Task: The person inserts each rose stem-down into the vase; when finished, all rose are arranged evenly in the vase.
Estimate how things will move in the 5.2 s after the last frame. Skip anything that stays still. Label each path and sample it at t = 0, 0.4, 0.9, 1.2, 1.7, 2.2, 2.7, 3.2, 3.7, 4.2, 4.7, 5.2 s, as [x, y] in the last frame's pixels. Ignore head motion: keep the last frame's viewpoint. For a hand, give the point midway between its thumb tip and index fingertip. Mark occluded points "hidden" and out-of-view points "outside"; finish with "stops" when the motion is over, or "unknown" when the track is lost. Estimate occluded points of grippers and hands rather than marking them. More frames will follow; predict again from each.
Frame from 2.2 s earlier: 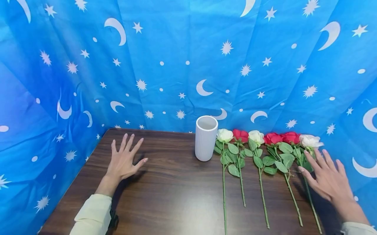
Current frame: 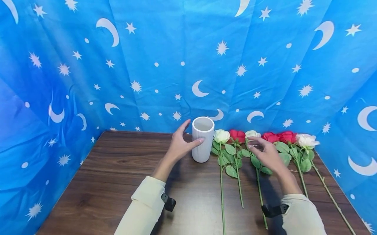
white rose: [221, 136] [221, 136] [221, 136] [221, 136] [221, 136] [222, 137] [222, 137] [223, 136] [226, 128] [233, 118] [238, 107] [247, 93]
left hand: [198, 128] [202, 126] [205, 124] stops
right hand: [249, 141] [235, 144] [223, 150] [225, 153] [224, 153] [225, 155] [226, 156] [225, 153] [226, 147] [231, 140] [233, 127] [238, 115]

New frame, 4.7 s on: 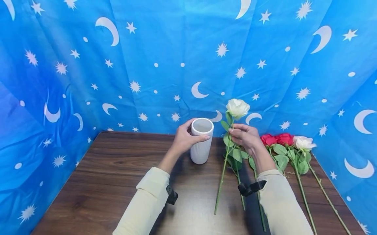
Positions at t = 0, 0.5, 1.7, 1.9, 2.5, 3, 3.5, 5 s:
white rose: [237, 108] [247, 95] [263, 62] [271, 47] [302, 9] [305, 4] [281, 11] [219, 73]
right hand: [232, 128] [237, 117] [245, 90] [249, 80] [267, 44] [269, 33] [248, 51] [213, 98]

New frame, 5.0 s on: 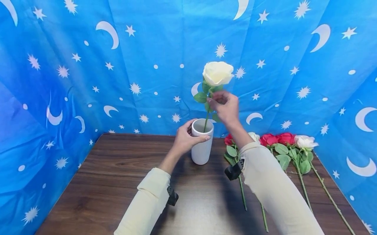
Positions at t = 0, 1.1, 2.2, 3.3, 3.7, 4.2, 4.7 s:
white rose: [218, 73] [219, 75] [227, 80] stops
red rose: [229, 140] [229, 140] [229, 140] [229, 140] [232, 145] stops
right hand: [212, 98] [211, 101] [239, 125] [240, 154] [239, 158] stops

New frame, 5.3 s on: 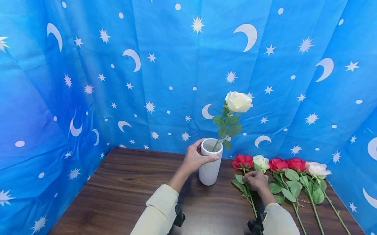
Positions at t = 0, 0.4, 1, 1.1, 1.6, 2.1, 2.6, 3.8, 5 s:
red rose: [243, 162] [244, 157] [247, 139] [249, 135] [263, 118] [274, 105] [284, 88] [271, 72] [245, 95]
right hand: [247, 179] [245, 173] [245, 155] [246, 152] [254, 135] [261, 122] [266, 108] [251, 92] [232, 112]

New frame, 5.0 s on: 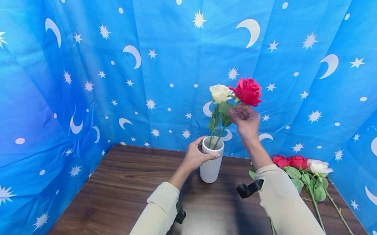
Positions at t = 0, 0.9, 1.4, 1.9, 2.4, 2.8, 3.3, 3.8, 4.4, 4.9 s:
red rose: [247, 92] [235, 109] [231, 113] [231, 115] [231, 119] stops
right hand: [234, 109] [224, 125] [222, 130] [223, 131] [225, 132] [229, 135] [238, 143] [255, 151] [266, 164] [268, 173]

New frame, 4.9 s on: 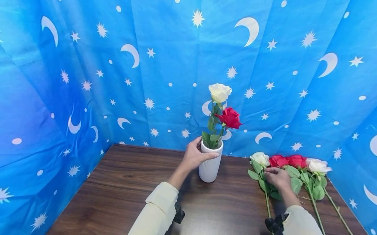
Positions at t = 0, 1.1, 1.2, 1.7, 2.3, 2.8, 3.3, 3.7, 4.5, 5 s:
white rose: [260, 159] [257, 160] [257, 161] [260, 156] [263, 135] [266, 126] [270, 114] [273, 107] [286, 86] [323, 55]
right hand: [267, 172] [265, 177] [266, 177] [265, 173] [262, 153] [263, 145] [264, 135] [266, 129] [271, 110] [287, 85]

